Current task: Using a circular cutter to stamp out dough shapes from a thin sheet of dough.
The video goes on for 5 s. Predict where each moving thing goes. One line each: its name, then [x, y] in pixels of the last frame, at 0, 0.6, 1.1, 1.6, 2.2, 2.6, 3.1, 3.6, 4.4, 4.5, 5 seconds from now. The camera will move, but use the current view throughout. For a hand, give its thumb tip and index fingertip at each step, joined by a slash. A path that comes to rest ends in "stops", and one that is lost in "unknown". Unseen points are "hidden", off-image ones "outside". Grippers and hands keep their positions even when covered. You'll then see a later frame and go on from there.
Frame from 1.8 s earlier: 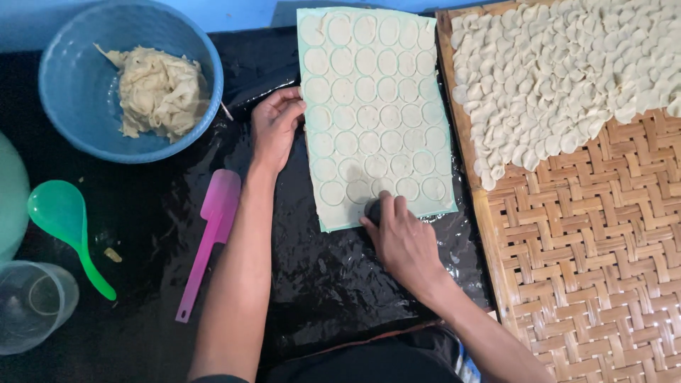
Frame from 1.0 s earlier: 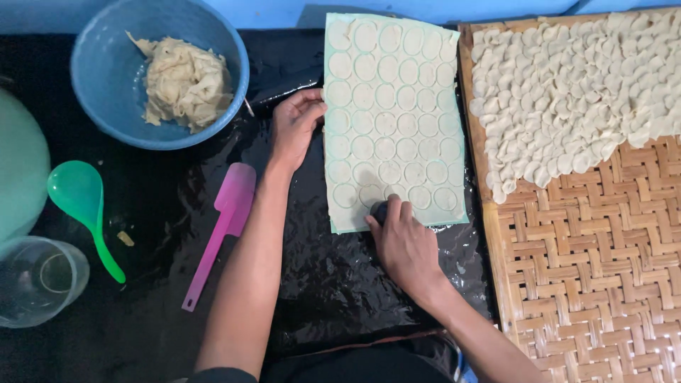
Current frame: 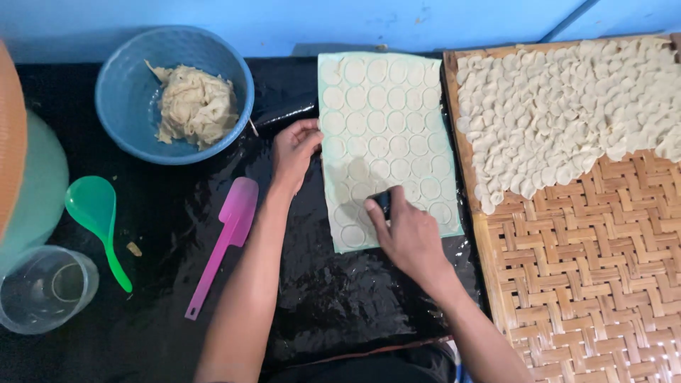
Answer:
small dark circular cutter: [382, 203] [409, 139] [429, 91] stops
pink spatula: [226, 238] [226, 238] [230, 242] [194, 252] [385, 175] [381, 203] [357, 199] [346, 185] [331, 103] [339, 97] [265, 132]
left hand: [321, 134]/[325, 125] [308, 162]/[307, 150] [310, 170]/[314, 157] [307, 171]/[312, 158] [296, 166]/[307, 152] [294, 163]/[309, 150] [294, 161]/[310, 149] [287, 158]/[306, 147] [290, 159]/[307, 147] [296, 160]/[308, 147] [299, 161]/[306, 149]
right hand: [368, 205]/[393, 205] [427, 87]/[453, 65] [196, 295]/[182, 285] [191, 296]/[175, 276] [436, 211]/[413, 197] [395, 257]/[386, 233] [374, 234]/[373, 204] [363, 218]/[360, 189] [346, 149]/[344, 118] [344, 145]/[352, 123] [303, 142]/[292, 126]

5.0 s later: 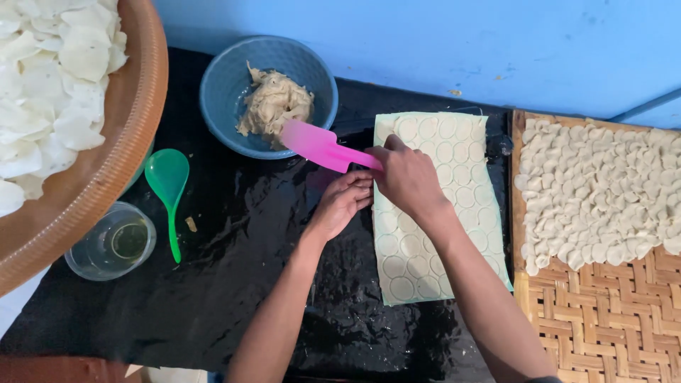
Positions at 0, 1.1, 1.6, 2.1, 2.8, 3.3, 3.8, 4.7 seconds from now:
pink spatula: [338, 153] [261, 71] [261, 94] [268, 79] [265, 77] [280, 96] [295, 78] [301, 108]
right hand: [377, 169]/[370, 153] [298, 106]/[293, 99] [298, 111]/[292, 105] [292, 103]/[300, 98] [293, 102]/[303, 102] [311, 110]/[316, 104] [319, 118]/[330, 107] [337, 123]/[340, 121]

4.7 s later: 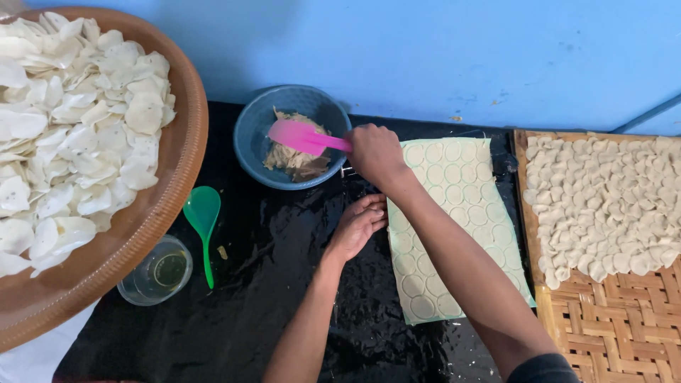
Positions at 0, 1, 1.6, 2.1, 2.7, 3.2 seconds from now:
pink spatula: [316, 139] [318, 143] [367, 140] [447, 228] [451, 223] [444, 218]
right hand: [349, 150]/[352, 148] [358, 159]/[344, 136] [393, 163]/[397, 167] [467, 254]/[465, 234] [459, 251]/[464, 240] [455, 243]/[456, 231]

